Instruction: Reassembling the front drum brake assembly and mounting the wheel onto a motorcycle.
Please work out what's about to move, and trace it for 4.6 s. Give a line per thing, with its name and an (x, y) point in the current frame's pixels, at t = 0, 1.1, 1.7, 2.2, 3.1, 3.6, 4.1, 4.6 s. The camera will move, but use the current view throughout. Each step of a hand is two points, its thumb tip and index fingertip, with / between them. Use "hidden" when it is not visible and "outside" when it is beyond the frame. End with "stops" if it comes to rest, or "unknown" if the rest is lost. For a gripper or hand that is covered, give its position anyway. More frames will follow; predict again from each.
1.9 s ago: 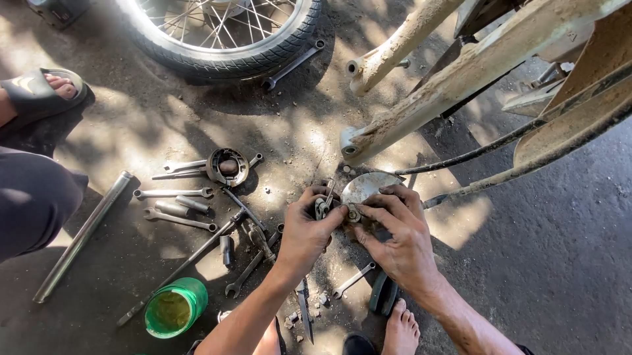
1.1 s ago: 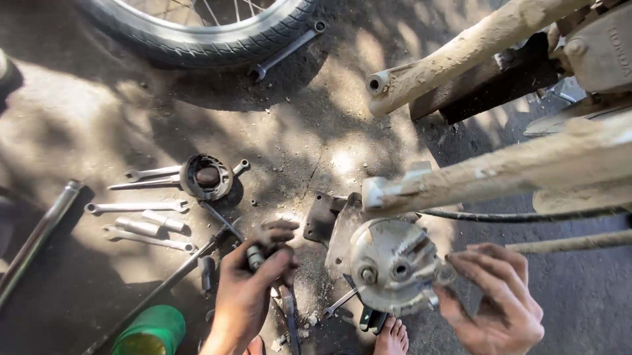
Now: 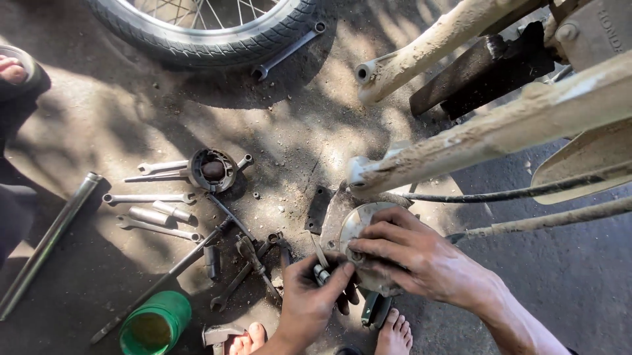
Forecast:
metal brake arm lever: (323, 276) (325, 274) (326, 278) (328, 279) (315, 270) (316, 261) (316, 262) (320, 256)
coiled brake return spring: (321, 255) (327, 253) (322, 254) (325, 257) (312, 248) (313, 240) (316, 240) (321, 236)
left hand: (354, 269)/(354, 267) (358, 265)/(359, 262) (360, 274)/(356, 264) (359, 279)/(357, 267) (344, 263)/(345, 257) (346, 255)/(346, 260) (347, 255)/(348, 263) (356, 252)/(352, 261)

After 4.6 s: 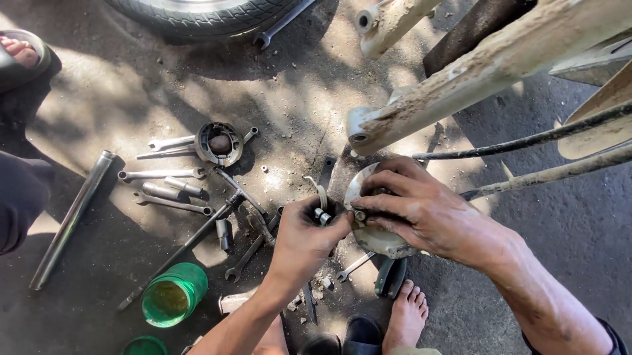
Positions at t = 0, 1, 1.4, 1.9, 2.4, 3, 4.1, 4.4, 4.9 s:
round silver brake backing plate: (383, 209) (392, 231) (381, 211) (379, 202) (387, 203) (390, 204) (391, 212) (389, 210) (379, 210)
metal brake arm lever: (322, 217) hidden hidden hidden (291, 307) (299, 306) (298, 294) (299, 292) (297, 270)
coiled brake return spring: (322, 196) (317, 243) (315, 262) (312, 264) (310, 266) (317, 272) (317, 261) (319, 258) (317, 246)
left hand: (359, 211)/(355, 221) (313, 280)/(311, 286) (327, 284)/(323, 259) (328, 267)/(313, 233) (305, 278)/(316, 268) (307, 284)/(321, 259) (312, 271)/(313, 251) (314, 268)/(315, 245) (310, 257)/(322, 233)
right hand: (372, 225)/(351, 202) (372, 240)/(360, 192) (361, 238)/(355, 199) (357, 238)/(355, 201) (356, 230)/(356, 195) (362, 238)/(355, 199) (362, 236)/(360, 201) (367, 237)/(362, 195) (364, 237)/(364, 200)

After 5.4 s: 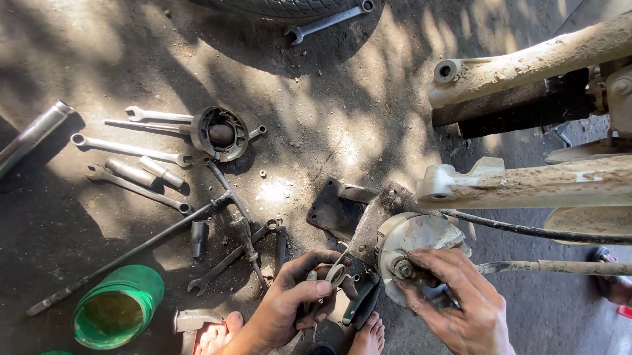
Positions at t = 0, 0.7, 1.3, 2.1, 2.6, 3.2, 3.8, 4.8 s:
metal brake arm lever: (308, 294) (312, 295) (311, 293) (311, 293) (313, 295) (313, 294) (322, 293) (335, 286)
coiled brake return spring: (336, 276) (337, 276) (334, 277) (335, 277) (337, 278) (337, 277) (345, 275) (365, 267)
left hand: (330, 286)/(342, 264) (331, 284)/(343, 264) (327, 286)/(338, 264) (329, 286)/(339, 265) (330, 286)/(341, 267) (331, 287)/(341, 264) (340, 289)/(354, 261) (369, 291)/(371, 253)
right hand: (403, 281)/(417, 254) (404, 281)/(419, 262) (405, 282)/(422, 260) (406, 279)/(423, 257) (405, 283)/(423, 253) (398, 282)/(424, 251) (388, 281)/(421, 250) (410, 285)/(446, 251)

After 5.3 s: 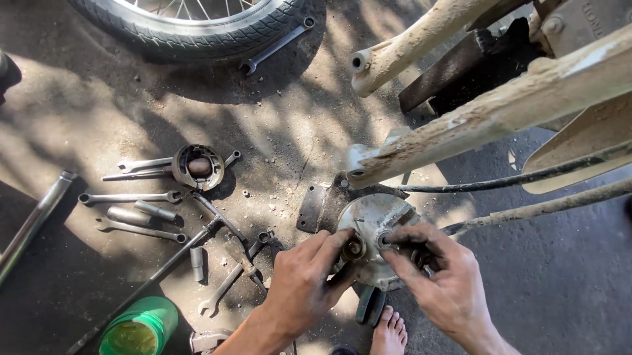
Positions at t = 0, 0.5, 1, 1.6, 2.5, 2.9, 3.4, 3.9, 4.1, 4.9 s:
metal brake arm lever: (297, 275) (311, 275) (325, 274) hidden hidden hidden hidden hidden hidden hidden
left hand: (361, 266)/(349, 232) (354, 251)/(361, 261) (357, 268)/(347, 232) (358, 272)/(372, 252) (337, 280)/(334, 227) (337, 272)/(344, 243) (355, 272)/(342, 234) (355, 263)/(345, 240) (369, 293)/(325, 226) (348, 279)/(356, 272)
right hand: (387, 257)/(388, 240) (375, 270)/(367, 246) (380, 247)/(346, 227) (382, 308)/(374, 304) (355, 266)/(365, 233) (378, 259)/(371, 222) (367, 257)/(359, 229) (371, 257)/(360, 232) (390, 267)/(376, 227) (380, 280)/(391, 242)

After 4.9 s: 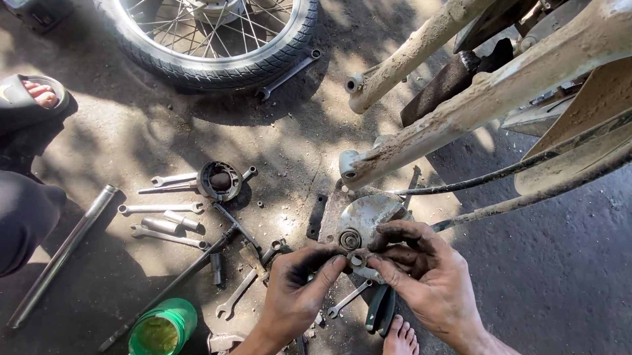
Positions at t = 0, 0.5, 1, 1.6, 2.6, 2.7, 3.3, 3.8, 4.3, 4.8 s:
metal brake arm lever: hidden hidden hidden hidden hidden hidden hidden hidden (326, 292) (346, 270)
small metal indicator washer: (357, 259) (359, 263) (356, 264) (340, 253) (346, 238) (345, 237) (342, 237) (342, 236) (354, 249) hidden
left hand: (343, 263)/(352, 259) (346, 267)/(349, 259) (347, 266)/(350, 260) (344, 261)/(349, 254) (344, 236)/(352, 243) (344, 239)/(349, 245) (342, 236)/(340, 243) (337, 231)/(333, 232) (327, 296)/(328, 244) (328, 280)/(327, 239)
right hand: (373, 266)/(382, 233) (374, 264)/(383, 236) (369, 277)/(375, 249) (352, 268)/(355, 244) (351, 253)/(354, 228) (349, 259)/(355, 226) (355, 252)/(352, 226) (349, 251)/(350, 224) (330, 316)/(326, 310) (347, 290)/(338, 284)

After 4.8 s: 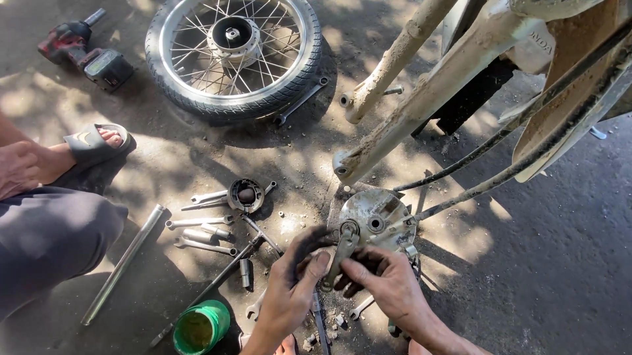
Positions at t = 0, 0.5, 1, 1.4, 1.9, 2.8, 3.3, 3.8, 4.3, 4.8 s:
round silver brake backing plate: (375, 224) (371, 218) (370, 217) (367, 214) (368, 213) (373, 218) (372, 217) (369, 212) stops
metal brake arm lever: (343, 251) (340, 234) (341, 234) (342, 232) (342, 230) (344, 236) stops
left hand: (325, 257)/(325, 227) (322, 250)/(327, 238) (330, 252)/(334, 240) (331, 249)/(332, 238) (332, 246)/(334, 228) (334, 254)/(337, 225) (335, 255)/(335, 228) stops
right hand: (343, 267)/(339, 266) (366, 245)/(375, 213) (363, 240)/(360, 217) (359, 235)/(357, 216) (359, 232)/(356, 216) (361, 237)/(357, 216) (363, 239)/(358, 217) (358, 227)/(355, 214) stops

